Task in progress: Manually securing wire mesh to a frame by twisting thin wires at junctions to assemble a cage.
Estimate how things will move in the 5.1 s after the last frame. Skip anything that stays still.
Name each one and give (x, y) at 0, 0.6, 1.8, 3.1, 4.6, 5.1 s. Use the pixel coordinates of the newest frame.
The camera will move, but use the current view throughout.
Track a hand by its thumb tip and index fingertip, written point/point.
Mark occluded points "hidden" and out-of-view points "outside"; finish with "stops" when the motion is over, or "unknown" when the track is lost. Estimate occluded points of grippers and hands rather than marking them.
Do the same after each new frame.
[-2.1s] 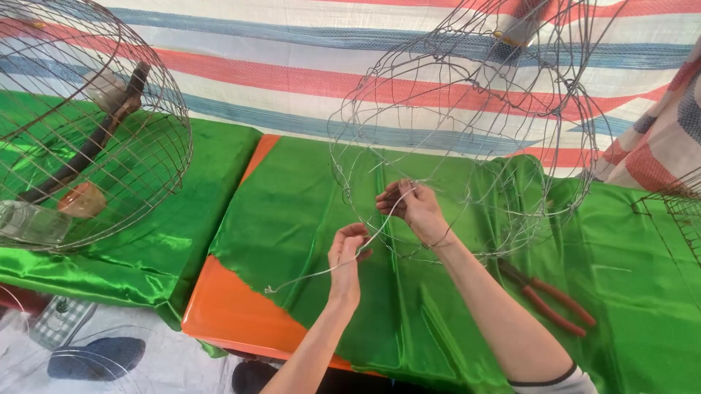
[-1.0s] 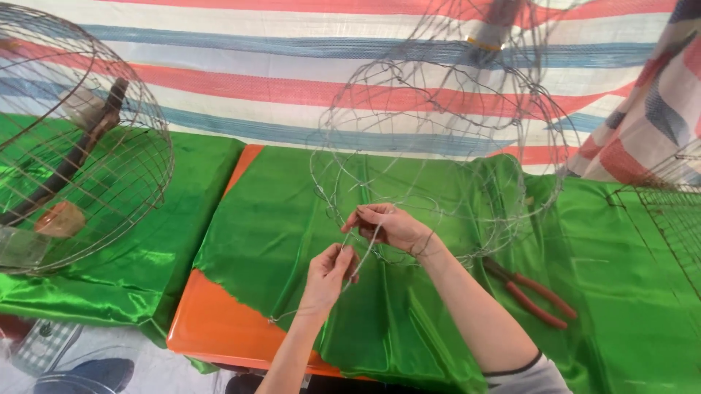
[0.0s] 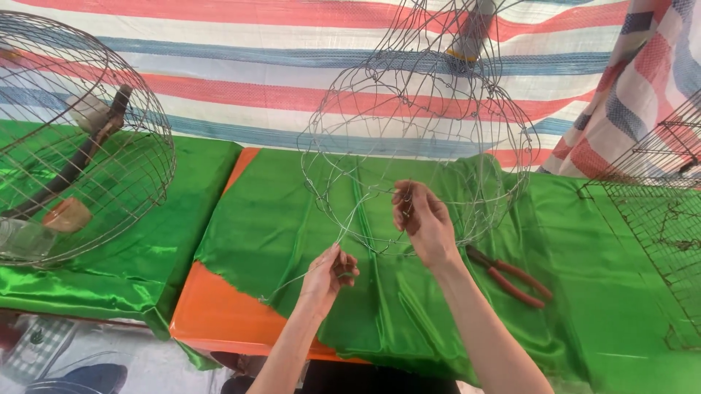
left hand: (334, 246)/(341, 263) (339, 245)/(354, 253) (367, 280)/(345, 239) (415, 139)/(409, 148) (384, 242)/(388, 239) (373, 238)/(375, 230)
right hand: (420, 189)/(400, 183) (398, 200)/(396, 177) (396, 193)/(390, 187) (397, 189)/(382, 210) (404, 185)/(388, 179) (406, 185)/(388, 179)

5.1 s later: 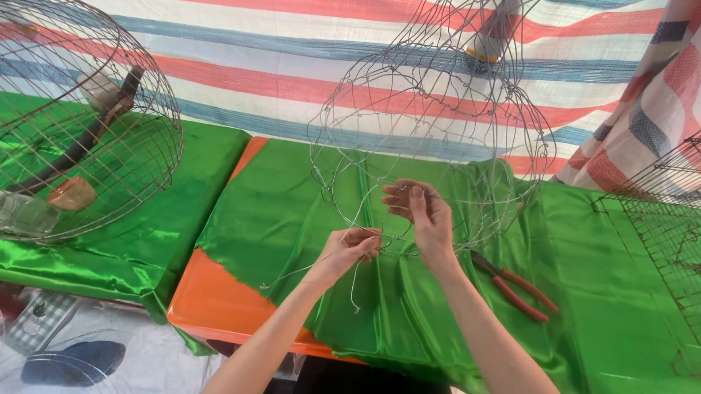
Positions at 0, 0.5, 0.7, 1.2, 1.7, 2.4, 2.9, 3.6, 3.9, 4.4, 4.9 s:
right hand: (416, 190)/(398, 182) (419, 191)/(398, 181) (400, 208)/(391, 193) (377, 236)/(377, 232) (379, 234)/(382, 234) (387, 210)/(382, 230) (384, 211)/(377, 230) (376, 232)/(375, 219) (377, 238)/(375, 231) (375, 238)/(376, 233) (376, 230)/(377, 234)

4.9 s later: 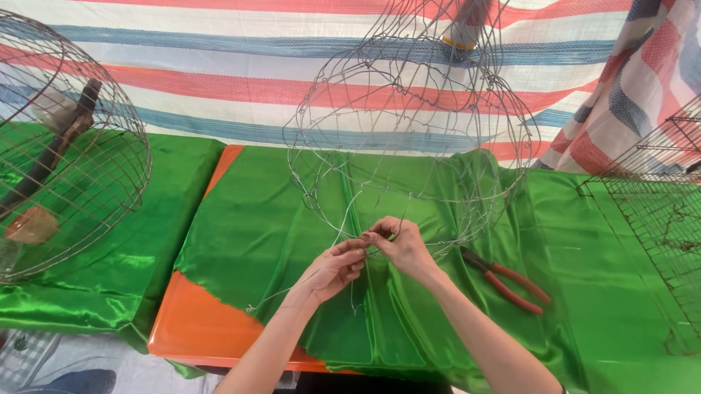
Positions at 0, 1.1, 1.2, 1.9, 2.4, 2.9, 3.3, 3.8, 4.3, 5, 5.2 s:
left hand: (364, 255)/(366, 243) (362, 249)/(364, 232) (361, 248)/(363, 232) (361, 245)/(362, 230) (360, 246)/(361, 231) (360, 248)/(361, 233) (361, 247)/(361, 233) (361, 245)/(360, 236) (358, 267)/(361, 248) (358, 258)/(350, 236) (365, 259)/(353, 239)
right hand: (363, 234)/(365, 239) (410, 261)/(400, 243) (400, 270)/(391, 260) (373, 266)/(375, 250) (384, 263)/(379, 255) (367, 241)/(373, 226) (363, 242)/(364, 233) (362, 238)/(361, 236) (369, 228)/(368, 229) (377, 216)/(375, 217) (380, 215)/(378, 216)

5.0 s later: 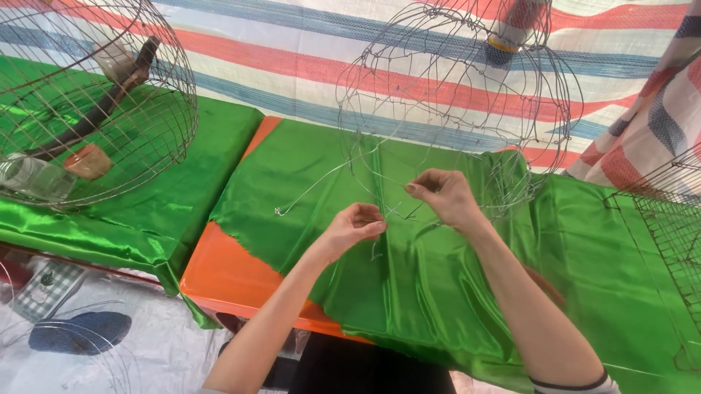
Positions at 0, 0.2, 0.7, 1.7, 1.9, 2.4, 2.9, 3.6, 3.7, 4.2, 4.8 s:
unfinished silver wire mesh cage: (458, 107) (459, 107) (460, 107) (463, 108) (463, 107) (461, 110) (458, 119) stops
left hand: (385, 229)/(378, 210) (391, 232)/(380, 213) (376, 202)/(364, 213) (387, 177)/(350, 172) (388, 178)/(368, 175) (401, 189)/(394, 159) (395, 216)/(387, 167) (394, 206)/(382, 174) (395, 206)/(383, 175) (401, 213)/(375, 171) (372, 236)/(374, 223)
right hand: (410, 189)/(408, 191) (413, 189)/(411, 191) (415, 182)/(413, 186) (414, 183)/(414, 189) (415, 182)/(415, 188) (409, 191)/(408, 197) (398, 218)/(400, 221) (400, 224)/(399, 221) stops

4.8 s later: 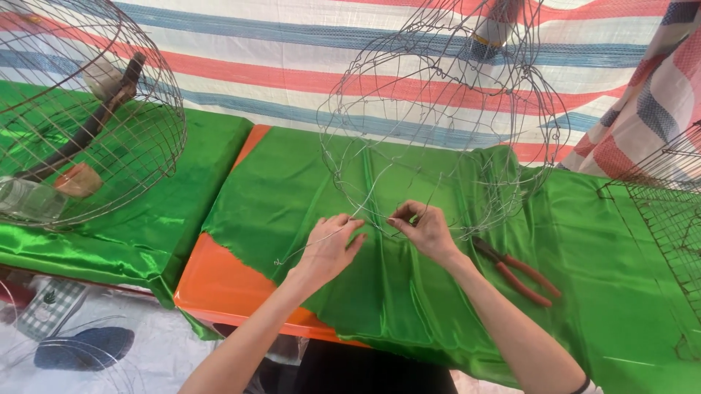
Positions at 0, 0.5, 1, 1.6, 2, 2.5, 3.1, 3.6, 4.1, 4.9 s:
unfinished silver wire mesh cage: (441, 120) (443, 122) (440, 125) (442, 121) (442, 123) (440, 123) (436, 120) (437, 123) (438, 121) (453, 102)
left hand: (363, 238)/(364, 225) (375, 188)/(376, 189) (384, 187)/(393, 185) (389, 208)/(394, 190) (409, 234)/(410, 224) (395, 269)/(400, 259) (378, 271)/(395, 256) (359, 255)/(364, 244) (364, 253)/(365, 242) (387, 218)/(389, 205)
right hand: (392, 222)/(392, 222) (393, 222)/(391, 220) (389, 224)/(389, 222) (391, 221)/(390, 220) (388, 227)/(387, 223) (388, 225)/(379, 217) (382, 226)/(380, 220) (383, 231)/(378, 219) (381, 225)/(383, 223) (403, 187)/(403, 187)

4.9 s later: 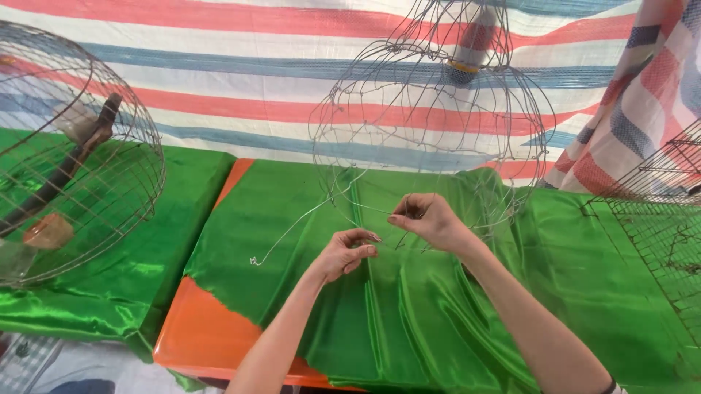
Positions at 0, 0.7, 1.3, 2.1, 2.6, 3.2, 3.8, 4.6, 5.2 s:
left hand: (376, 250)/(377, 236) (379, 243)/(379, 239) (385, 233)/(386, 229) (379, 237)/(360, 214) (376, 241)/(370, 225) (377, 244)/(369, 230) stops
right hand: (389, 221)/(390, 220) (393, 208)/(393, 209) (388, 213)/(387, 214) (383, 216)/(382, 211) (386, 219)/(383, 211) (426, 253)/(419, 242) (384, 251)/(380, 253) (396, 261)/(392, 251) (381, 264)/(381, 243)

